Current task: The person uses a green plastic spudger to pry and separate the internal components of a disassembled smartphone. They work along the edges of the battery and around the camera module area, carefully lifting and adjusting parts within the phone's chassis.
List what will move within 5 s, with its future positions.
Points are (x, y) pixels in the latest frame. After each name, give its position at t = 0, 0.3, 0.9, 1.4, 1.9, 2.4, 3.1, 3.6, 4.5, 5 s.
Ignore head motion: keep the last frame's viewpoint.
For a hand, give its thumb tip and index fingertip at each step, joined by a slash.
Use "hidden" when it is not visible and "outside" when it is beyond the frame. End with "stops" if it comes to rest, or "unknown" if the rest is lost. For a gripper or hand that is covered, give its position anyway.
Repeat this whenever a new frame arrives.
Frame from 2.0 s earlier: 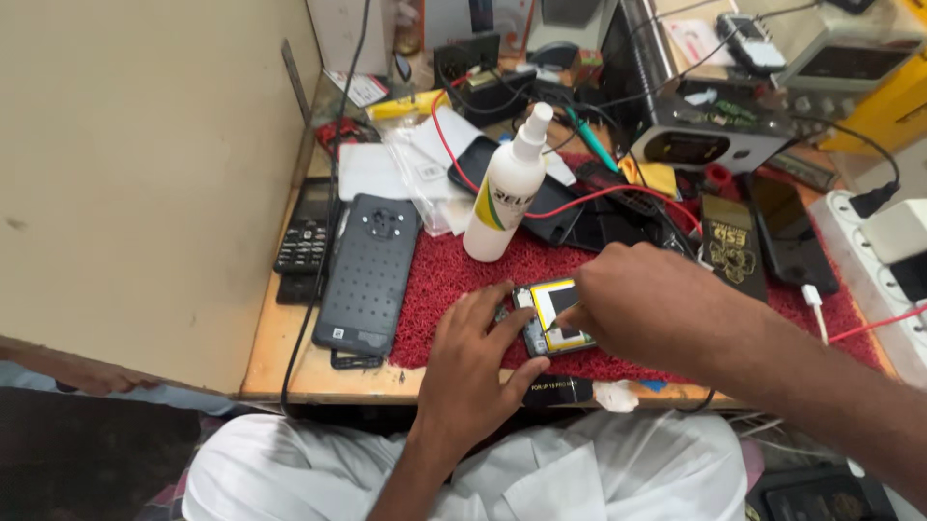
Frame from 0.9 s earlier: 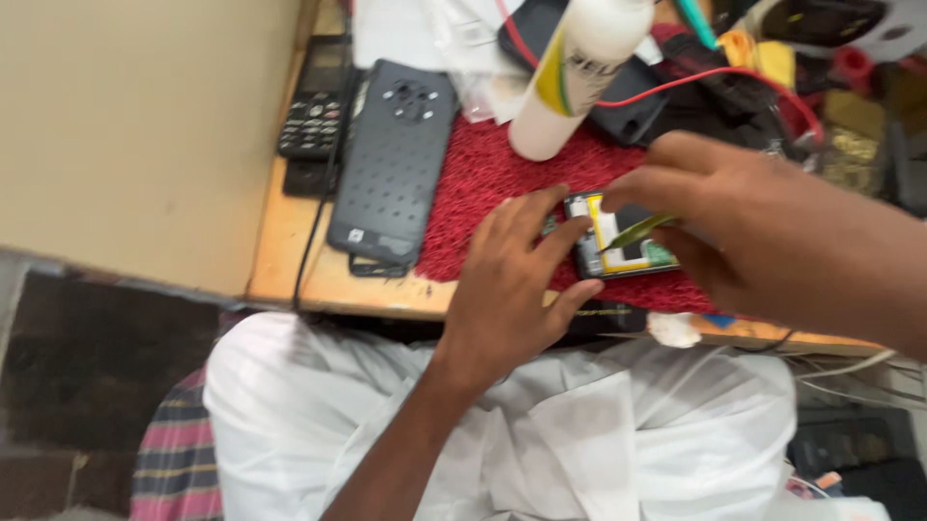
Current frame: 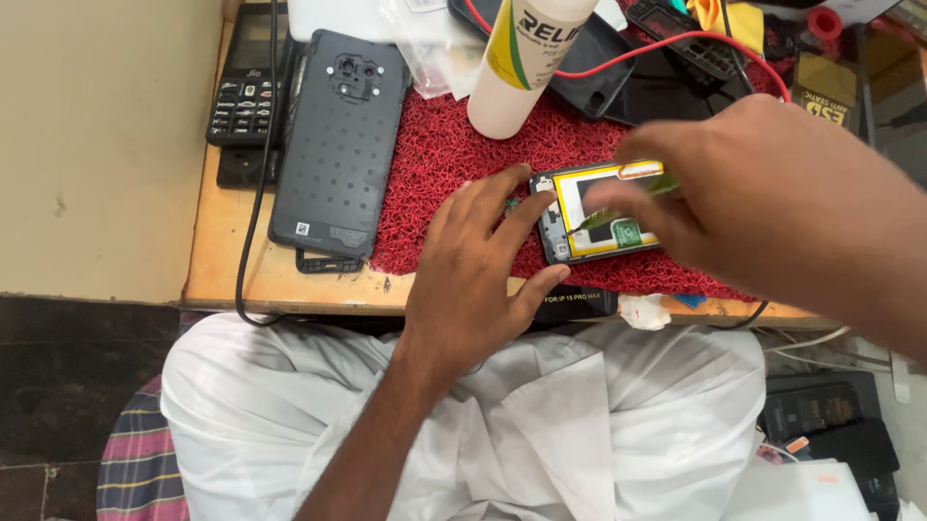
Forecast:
green screwdriver-like pry tool: (626, 203) (599, 221) (625, 217) (622, 218) (581, 241) hidden hidden (582, 229) (582, 237) (625, 233)
left hand: (566, 275)/(546, 193) (567, 276)/(548, 194) (569, 278)/(569, 236) (569, 279)/(567, 236) (564, 280)/(560, 237) (558, 277)/(552, 220) (553, 269)/(539, 193) (547, 270)/(527, 175) (557, 273)/(538, 184) (560, 272)/(541, 192)
right hand: (620, 210)/(627, 163) (613, 214)/(581, 170) (615, 242)/(582, 187) (607, 233)/(587, 192) (590, 234)/(585, 212) (596, 289)/(558, 216) (583, 249)/(577, 216) (571, 258)/(561, 195) (596, 245)/(593, 210) (618, 238)/(583, 186)

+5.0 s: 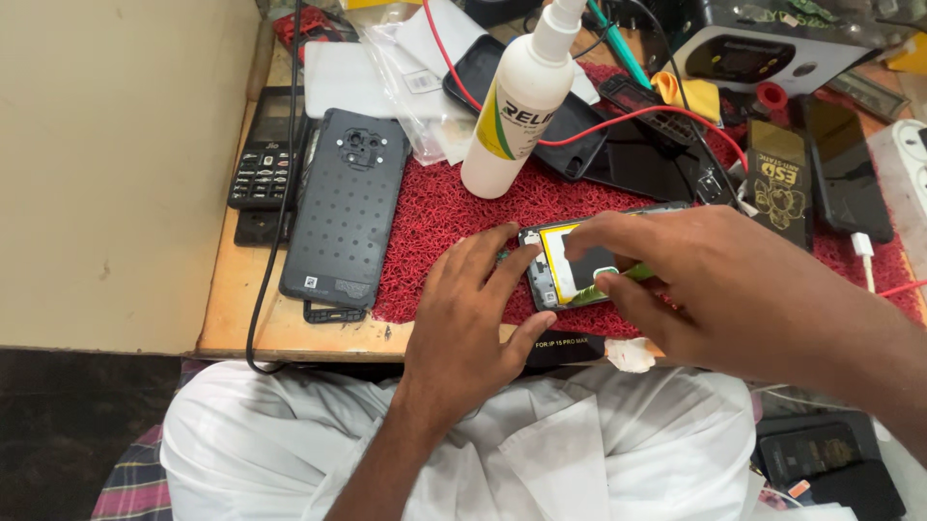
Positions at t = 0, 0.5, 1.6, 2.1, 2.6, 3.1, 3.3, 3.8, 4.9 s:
green screwdriver-like pry tool: (608, 285) (603, 289) (604, 296) (591, 296) (608, 298) (586, 307) (584, 300) hidden hidden
left hand: (552, 321)/(530, 246) (569, 316)/(524, 232) (571, 315)/(527, 238) (569, 323)/(527, 236) (575, 318)/(527, 235) (569, 323)/(528, 223) (567, 322)/(529, 224) (563, 318)/(524, 228) (546, 316)/(506, 229)
right hand: (602, 290)/(568, 243) (588, 289)/(569, 233) (602, 280)/(599, 251) (587, 273)/(586, 240) (614, 281)/(612, 261) (652, 334)/(648, 321) (619, 346)/(573, 286) (603, 307)/(579, 275) (574, 311)/(554, 280)

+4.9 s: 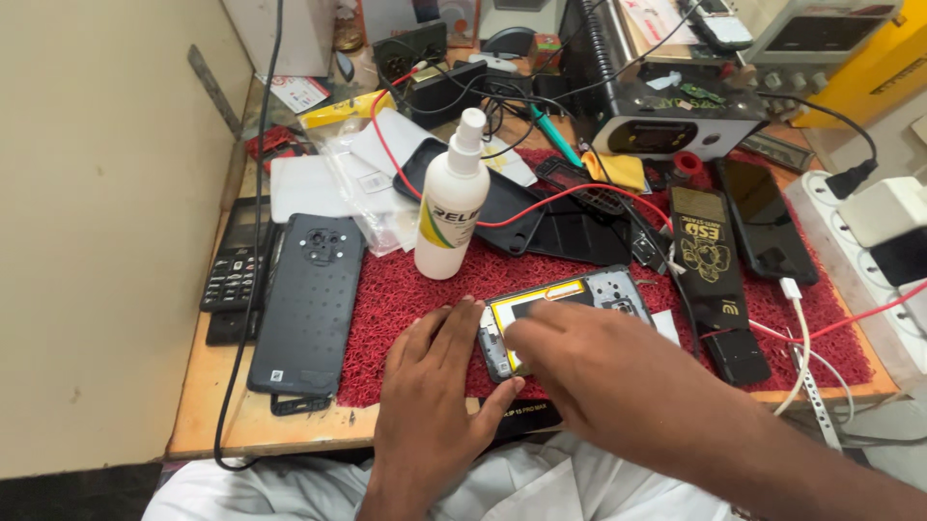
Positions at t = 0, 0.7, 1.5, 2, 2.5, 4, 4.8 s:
green screwdriver-like pry tool: hidden hidden hidden (604, 392) (590, 408) (591, 411) (582, 412)
left hand: (516, 384)/(469, 303) (510, 383)/(467, 302) (496, 385)/(452, 305) (524, 386)/(478, 306) (524, 394)/(483, 303) stops
right hand: (536, 379)/(516, 349) (518, 400)/(509, 355) (548, 399)/(509, 360) (601, 397)/(602, 377) (593, 417)/(600, 397) (588, 418)/(593, 396) (580, 418)/(580, 395)

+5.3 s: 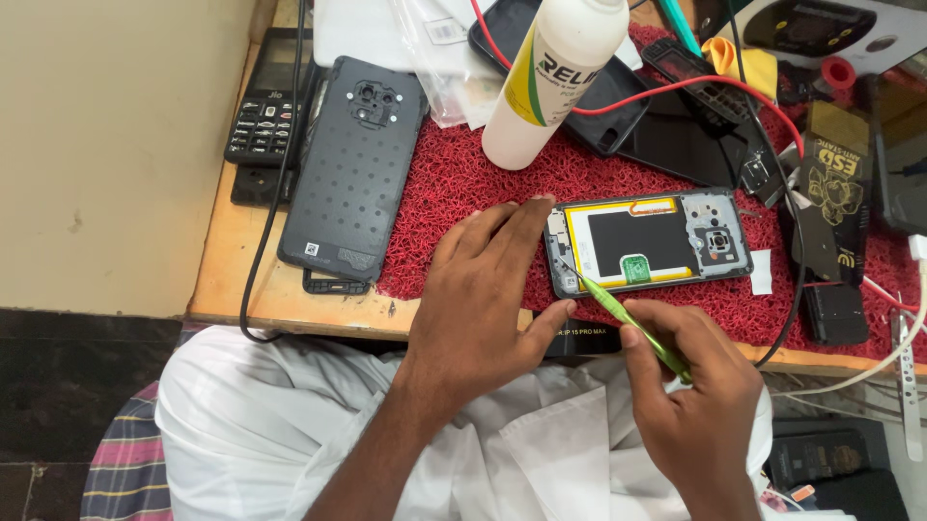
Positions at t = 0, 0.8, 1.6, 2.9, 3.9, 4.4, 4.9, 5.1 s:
green screwdriver-like pry tool: (632, 326) (622, 321) (619, 307) (618, 301) (622, 300) (628, 269) (614, 262) (613, 264)
left hand: (566, 311)/(539, 196) (568, 310)/(536, 189) (569, 310)/(537, 190) (568, 310)/(527, 182) stops
right hand: (628, 327)/(637, 308) (613, 324)/(621, 305) (625, 310)/(631, 291) (616, 302)/(620, 281) (616, 307)/(626, 282) (625, 283)/(625, 258) (616, 282)/(611, 259) (616, 283)/(611, 257)

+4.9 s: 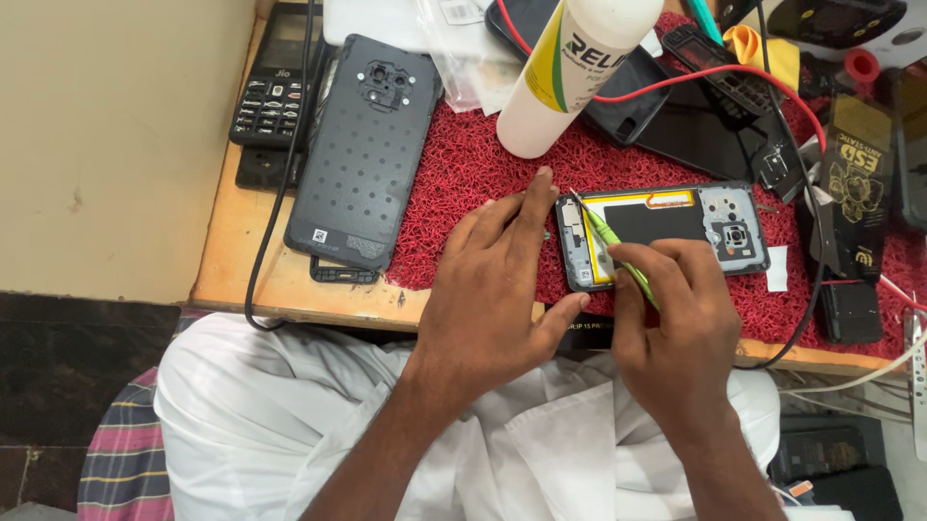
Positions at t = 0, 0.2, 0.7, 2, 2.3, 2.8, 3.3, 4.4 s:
green screwdriver-like pry tool: (624, 255) (623, 257) (624, 261) (545, 239) (556, 253) (607, 272) (699, 176) (676, 71)
black phone case: (620, 91) (620, 91) (620, 91) (620, 91) (620, 91) (620, 91) hidden (628, 42)
left hand: (579, 303)/(534, 171) (581, 305)/(535, 170) (583, 302)/(534, 170) (493, 178)/(533, 177) (530, 179)/(546, 179) (572, 163)/(585, 165) (577, 19)/(586, 11) (607, 125)/(591, 135)
right hand: (626, 275)/(622, 251) (626, 276)/(622, 249) (626, 278)/(621, 252) (550, 271)/(546, 236) (558, 273)/(555, 239) (628, 297)/(610, 259) (681, 186)/(684, 166) (622, 108)/(671, 59)

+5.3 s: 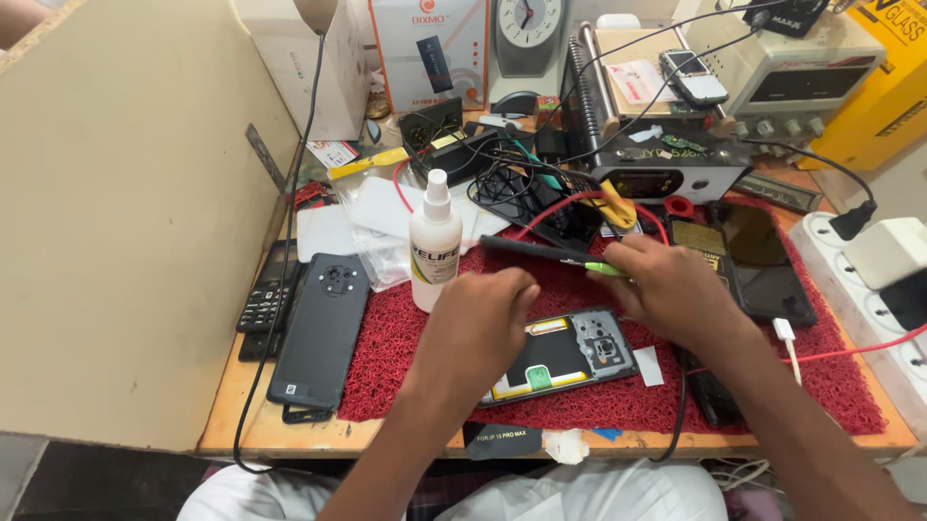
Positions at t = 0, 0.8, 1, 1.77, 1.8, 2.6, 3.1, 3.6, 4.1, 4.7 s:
green screwdriver-like pry tool: (605, 269) (608, 252) (571, 245) (559, 218) (567, 216) (539, 310) (534, 308) (557, 346) (567, 365) (547, 365)
black phone case: (547, 253) (567, 274) (555, 275) (553, 265) (541, 266) stops
red cable: (553, 208) (573, 208) (566, 211) (529, 202) (527, 205) (546, 211) stops
left hand: (536, 288)/(530, 295) (538, 261)/(539, 258) (526, 262)/(541, 254) (530, 296)/(529, 258) (530, 300)/(529, 264) (540, 424)/(456, 327) (543, 425)/(463, 329) (541, 425)/(460, 330) (535, 426)/(452, 330) (533, 427)/(450, 334)
right hand: (590, 277)/(608, 266) (622, 264)/(603, 248) (555, 261)/(561, 235) (538, 229)/(529, 193) (542, 231)/(534, 195) (513, 329)/(523, 310) (520, 323)/(523, 307) (549, 356)/(550, 332) (555, 371)/(560, 353) (539, 371)/(549, 357)

